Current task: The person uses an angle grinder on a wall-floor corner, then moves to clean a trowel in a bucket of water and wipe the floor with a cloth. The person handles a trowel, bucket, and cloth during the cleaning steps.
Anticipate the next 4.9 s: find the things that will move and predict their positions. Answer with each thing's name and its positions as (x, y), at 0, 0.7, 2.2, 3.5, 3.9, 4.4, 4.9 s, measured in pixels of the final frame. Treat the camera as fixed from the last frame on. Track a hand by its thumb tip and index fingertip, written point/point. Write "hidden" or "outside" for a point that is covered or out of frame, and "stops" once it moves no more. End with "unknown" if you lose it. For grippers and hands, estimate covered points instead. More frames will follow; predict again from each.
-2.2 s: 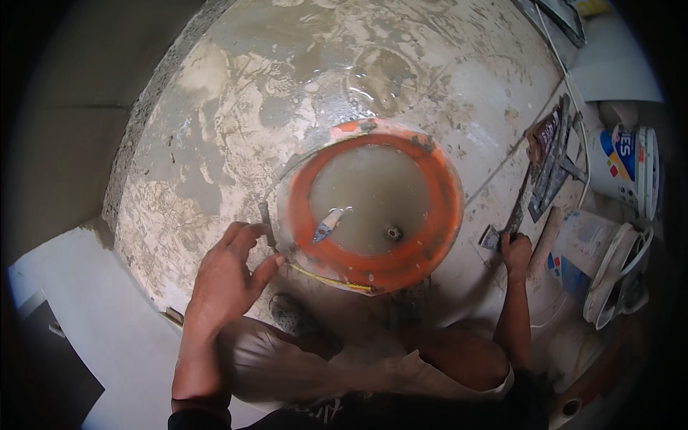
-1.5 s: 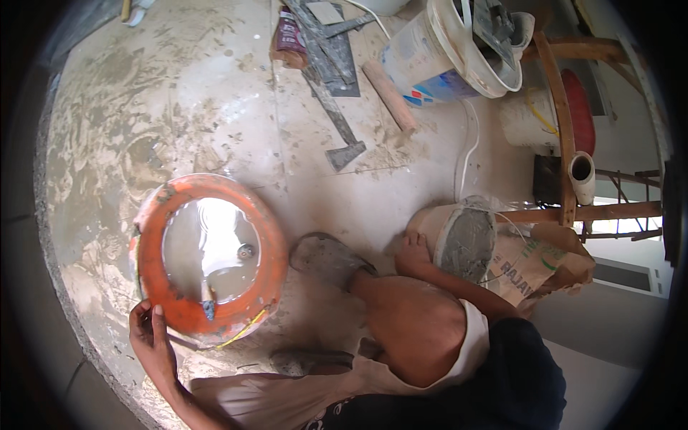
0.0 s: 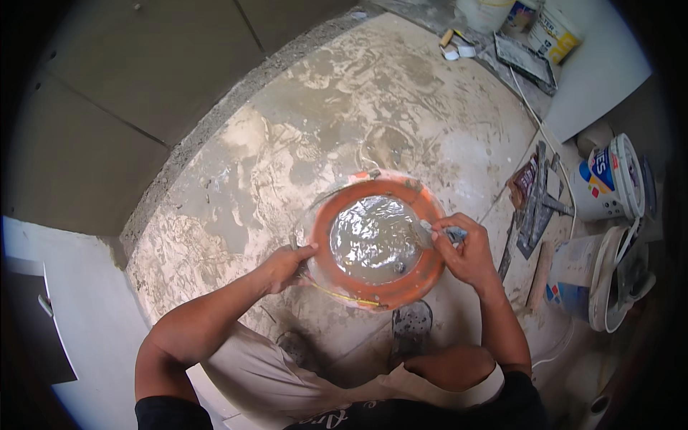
orange plastic bucket: (374, 241) (413, 211) (424, 204) (366, 223) stops
paintbrush with blue and white handle: (443, 231) (537, 195) (516, 216) (443, 235) (461, 176) (434, 227) (426, 207)
left hand: (315, 244)/(318, 259) (366, 198)/(368, 205) (403, 171)/(407, 180) (249, 206)/(240, 205) (171, 253)/(167, 258) (171, 305)/(168, 313) (147, 322)/(149, 329)
right hand: (435, 229)/(435, 219) (550, 198)/(546, 195) (524, 215)/(521, 216) (440, 229)/(437, 213) (454, 181)/(455, 162) (424, 218)/(416, 198) (412, 195)/(399, 179)

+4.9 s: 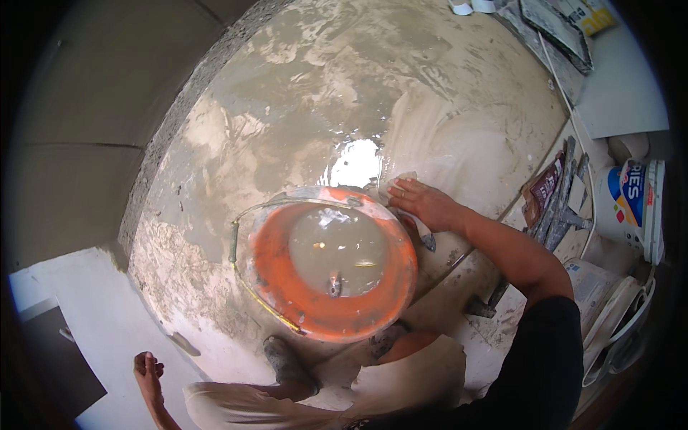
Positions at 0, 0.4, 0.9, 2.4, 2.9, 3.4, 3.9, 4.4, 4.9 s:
orange plastic bucket: (331, 263) (331, 263) (340, 274) outside outside outside stops
paintbrush with blue and white handle: (417, 220) (451, 137) (488, 177) (374, 287) (320, 253) (289, 276) (442, 287) (390, 297) (341, 351)
left hand: (147, 350)/(151, 352) (211, 317)/(205, 311) (214, 261)/(225, 271) outside outside outside (221, 408)/(213, 399) (226, 397)/(217, 386) outside/(256, 428)
right hand: (402, 201)/(387, 181) (447, 131)/(448, 113) (480, 183)/(492, 179) (361, 279)/(345, 266) (309, 252)/(294, 238) (283, 275)/(272, 261) (435, 289)/(413, 287) (380, 301)/(370, 304) (329, 350)/(327, 352)

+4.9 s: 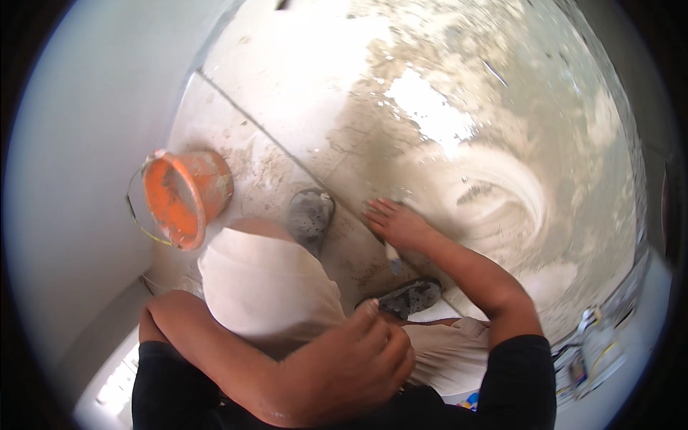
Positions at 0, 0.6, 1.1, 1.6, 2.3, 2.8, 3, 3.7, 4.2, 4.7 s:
paintbrush with blue and white handle: (389, 247) (389, 182) (394, 36) (302, 33) (350, 88) (372, 186) (471, 46) (474, 35) (439, 135) (390, 212)
left hand: (375, 365)/(391, 341) (279, 401)/(267, 371) (271, 397)/(256, 367) (276, 396)/(257, 361) (268, 396)/(253, 358) (278, 404)/(263, 366) (277, 403)/(266, 364) (279, 406)/(267, 368) (281, 406)/(269, 370) (285, 411)/(270, 375)
right hand: (384, 232)/(372, 221) (379, 167)/(362, 146) (388, 49)/(385, 28) (305, 61)/(305, 38) (343, 69)/(342, 54) (365, 156)/(362, 136) (455, 44)/(461, 36) (469, 37)/(474, 25) (435, 122)/(431, 105) (375, 206)/(363, 188)

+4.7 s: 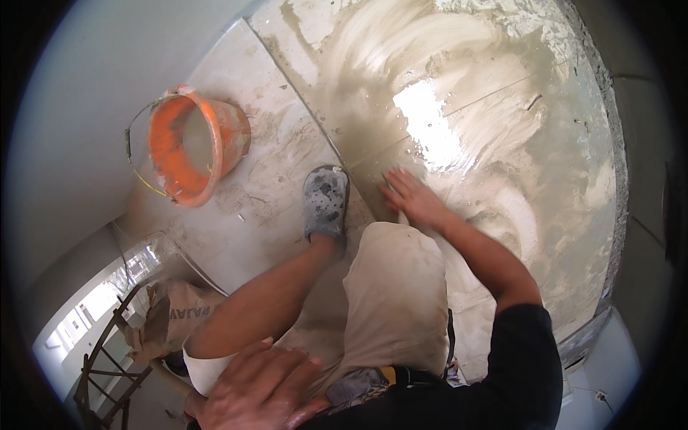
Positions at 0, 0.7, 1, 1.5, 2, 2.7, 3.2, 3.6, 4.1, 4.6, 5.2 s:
paintbrush with blue and white handle: (402, 213) (493, 196) (493, 228) (492, 232) (498, 236) (524, 238) (547, 240) (636, 262) (544, 57) outside outside
flat steel trowel with wooden handle: outside outside outside outside outside outside outside outside (252, 44) (240, 20) (240, 20)
left hand: (306, 402)/(305, 363) (294, 346)/(282, 312) (255, 315)/(241, 278) (222, 396)/(188, 354) (363, 239)/(329, 169) (495, 42)/(464, 25) outside outside (212, 61)/(208, 70) unknown
right hand: (390, 204)/(383, 184) (494, 182)/(504, 164) (502, 221)/(515, 211) (493, 231)/(503, 218) (495, 235)/(505, 220) (523, 230)/(507, 222) (543, 232)/(546, 226) (634, 242)/(638, 231) (527, 46)/(522, 35) outside outside

